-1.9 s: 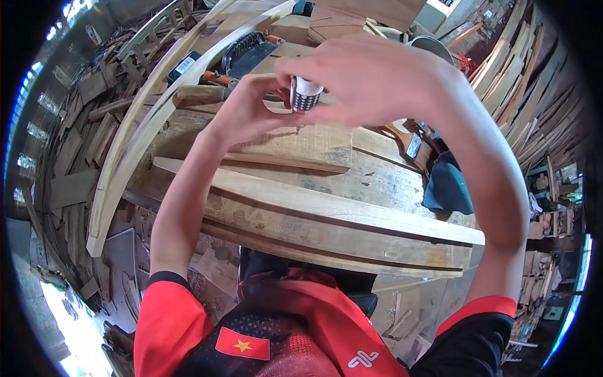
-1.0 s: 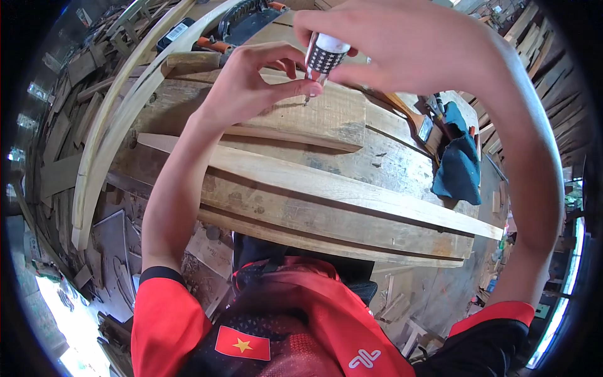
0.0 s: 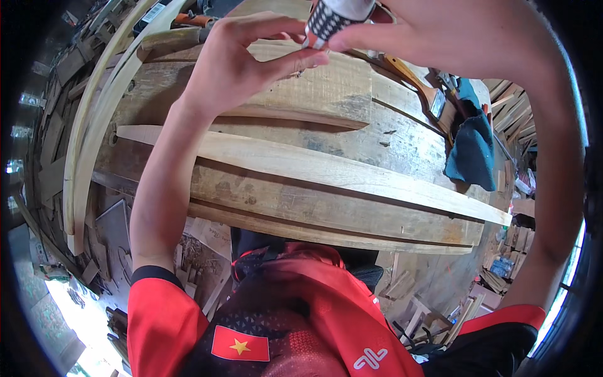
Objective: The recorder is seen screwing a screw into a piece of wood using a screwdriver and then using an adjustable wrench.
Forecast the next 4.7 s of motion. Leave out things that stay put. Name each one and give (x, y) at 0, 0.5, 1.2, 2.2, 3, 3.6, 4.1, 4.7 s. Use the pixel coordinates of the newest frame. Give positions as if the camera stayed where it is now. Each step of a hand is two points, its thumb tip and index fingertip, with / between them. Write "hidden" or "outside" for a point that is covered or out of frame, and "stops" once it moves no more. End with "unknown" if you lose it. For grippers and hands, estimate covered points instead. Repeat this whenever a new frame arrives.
screwdriver with stars-and-stripes handle: (327, 21) (322, 25) (294, 28) (308, 37) (319, 19) (323, 27) (323, 34) (323, 35)
left hand: (319, 64)/(315, 42) (310, 66)/(306, 46) (306, 73)/(302, 50) (316, 70)/(297, 54) (326, 61)/(299, 40) (331, 70)/(305, 36) (331, 74)/(308, 43) (274, 22)/(278, 8)
right hand: (338, 27)/(383, 15) (342, 27)/(395, 32) (309, 50)/(350, 30) (318, 45)/(344, 19) (318, 28)/(348, 4) (328, 33)/(380, 16) (329, 43)/(365, 8) (354, 49)/(346, 1)

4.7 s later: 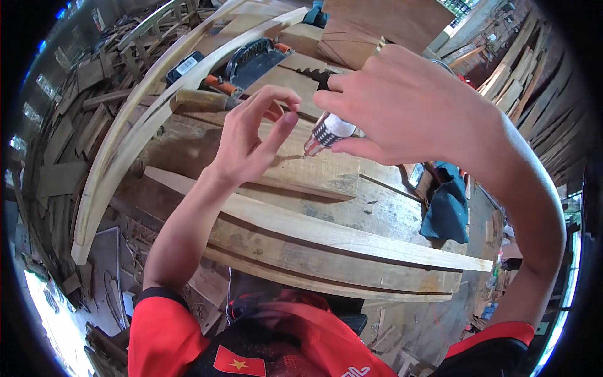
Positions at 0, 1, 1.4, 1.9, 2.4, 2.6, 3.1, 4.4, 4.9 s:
screwdriver with stars-and-stripes handle: (328, 132) (326, 136) (314, 125) (333, 127) (335, 132) (336, 130) (335, 130) (342, 137) (341, 143)
left hand: (293, 114)/(296, 101) (294, 131)/(297, 126) (292, 139)/(298, 127) (290, 137)/(302, 122) (290, 138)/(300, 121) (295, 137)/(299, 124) (295, 139)/(304, 125) (293, 144)/(301, 128) (293, 144)/(301, 127)
right hand: (348, 144)/(346, 105) (342, 154)/(370, 110) (326, 130)/(388, 127) (344, 134)/(399, 114) (352, 154)/(373, 115) (324, 128)/(382, 120) (342, 139)/(360, 115) (348, 143)/(365, 118) (374, 154)/(360, 116)

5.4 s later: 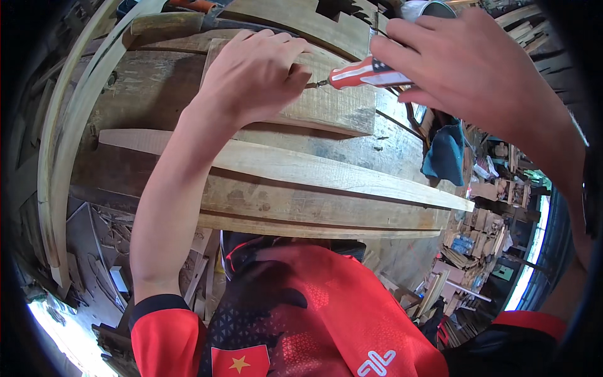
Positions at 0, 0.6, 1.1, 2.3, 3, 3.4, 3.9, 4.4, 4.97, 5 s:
screwdriver with stars-and-stripes handle: (369, 73) (358, 64) (361, 63) (367, 66) (368, 65) (355, 72) (358, 74) (338, 74) (351, 67) (353, 69)
small metal screw: (315, 86) (304, 86) (309, 85) (309, 84) (307, 84) (304, 84) stops
left hand: (293, 66)/(300, 45) (293, 66)/(293, 51) (291, 66)/(295, 49) (291, 62)/(288, 48) stops
right hand: (387, 85)/(406, 46) (382, 87)/(419, 55) (371, 65)/(399, 46) (370, 76)/(398, 57) (376, 72)/(388, 38) (380, 88)/(375, 48) (353, 86)/(388, 81) (369, 82)/(365, 49) (343, 81)/(399, 81) (344, 83)/(393, 69)

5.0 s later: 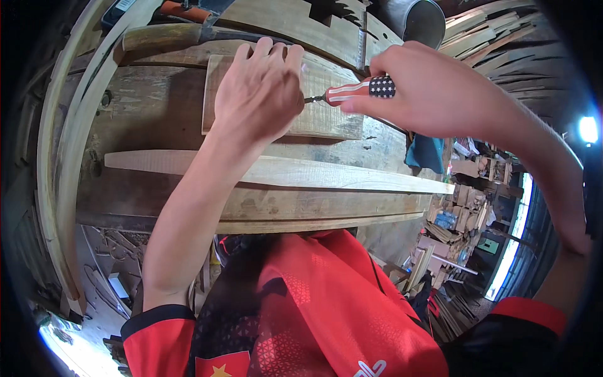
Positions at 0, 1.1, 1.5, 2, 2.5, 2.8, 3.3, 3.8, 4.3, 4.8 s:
screwdriver with stars-and-stripes handle: (361, 91) (356, 94) (357, 100) (353, 78) (347, 98) (360, 90) (355, 97) (353, 84) (350, 97) (353, 86)
right hand: (353, 107)/(395, 91) (353, 113)/(394, 79) (369, 119)/(386, 87) (363, 97)/(413, 81) (378, 110)/(382, 81) (365, 110)/(395, 93) (372, 105)/(393, 77) (364, 106)/(430, 110) (358, 115)/(399, 73) (348, 108)/(396, 98)

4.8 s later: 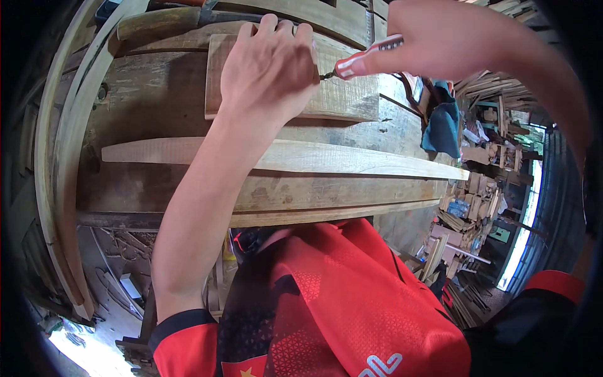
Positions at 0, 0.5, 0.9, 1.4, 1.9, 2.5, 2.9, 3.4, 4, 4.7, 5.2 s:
screwdriver with stars-and-stripes handle: (367, 57) (364, 72) (373, 55) (409, 72) (404, 42) (388, 46) (377, 53) (393, 65) (389, 71) (380, 62) (363, 49)
small metal screw: (324, 77) (323, 78) (330, 75) (316, 61) (316, 54) (325, 69) (318, 76) (321, 78) (326, 76) (318, 77) (313, 69)
left hand: (309, 52)/(297, 43) (307, 44)/(297, 38) (316, 43)/(303, 37) (304, 40)/(293, 36) (295, 15)/(296, 18) (294, 7)/(294, 21) (291, 12)/(294, 15) (276, 11)/(286, 13) (297, 10)/(291, 19) (297, 13)/(292, 19) (290, 14)/(286, 21)
right hand: (365, 77)/(412, 70) (388, 78)/(386, 46) (376, 65)/(413, 68) (416, 74)/(415, 86) (414, 42)/(394, 41) outside/(396, 25) outside/(378, 38) (399, 33)/(383, 61) outside/(387, 49) (383, 38)/(410, 33) (365, 46)/(390, 34)

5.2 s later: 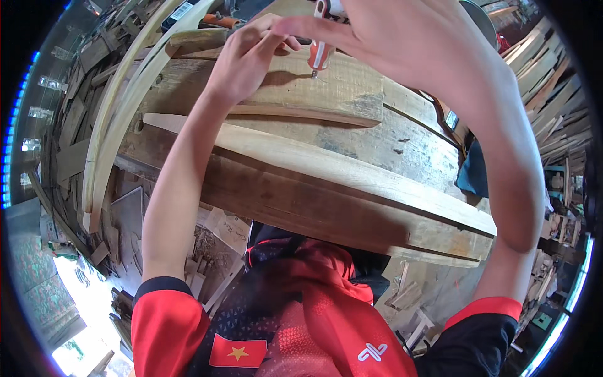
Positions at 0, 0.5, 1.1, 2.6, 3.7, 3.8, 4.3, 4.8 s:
screwdriver with stars-and-stripes handle: (321, 40) (321, 35) (331, 41) (331, 30) (327, 36) (343, 29) (339, 41) (334, 34)
left hand: (284, 28)/(292, 36) (285, 28)/(295, 34) (292, 26)/(303, 34) (289, 32)/(296, 30) (292, 32)/(298, 31) (291, 32)/(298, 31) (297, 31)/(302, 30) (290, 32)/(295, 31)
right hand: (313, 34)/(357, 24) (298, 27)/(346, 18) (324, 27)/(361, 17) (309, 35)/(351, 20) (348, 63)/(354, 22) (321, 37)/(355, 14) (331, 39)/(349, 15) (322, 57)/(324, 18)

